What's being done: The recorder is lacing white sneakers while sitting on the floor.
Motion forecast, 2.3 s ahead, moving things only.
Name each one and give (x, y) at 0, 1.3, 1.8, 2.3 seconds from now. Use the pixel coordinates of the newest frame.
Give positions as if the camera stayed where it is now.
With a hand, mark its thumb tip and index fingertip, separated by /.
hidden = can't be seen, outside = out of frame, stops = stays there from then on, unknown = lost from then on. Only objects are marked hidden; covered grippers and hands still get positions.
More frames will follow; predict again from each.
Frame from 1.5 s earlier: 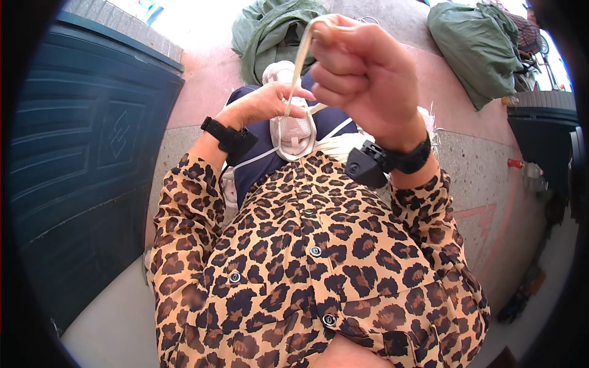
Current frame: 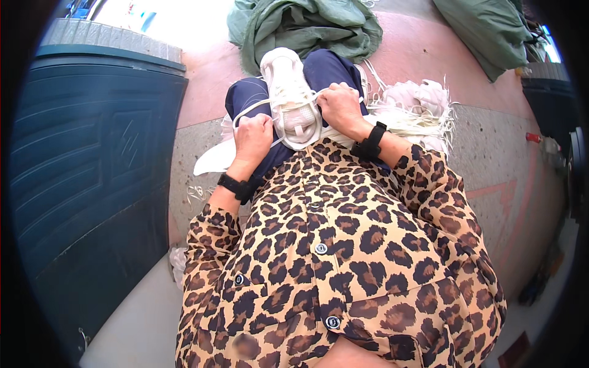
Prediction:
white shoelace: (293, 101) (287, 86) (285, 94) (292, 88)
left hand: (270, 120)/(268, 122) (280, 112)/(277, 110) (213, 106)/(207, 100) (199, 161)/(203, 164)
right hand: (321, 100)/(321, 102) (312, 102)/(313, 101) (330, 88)/(326, 82) (352, 60)/(350, 59)

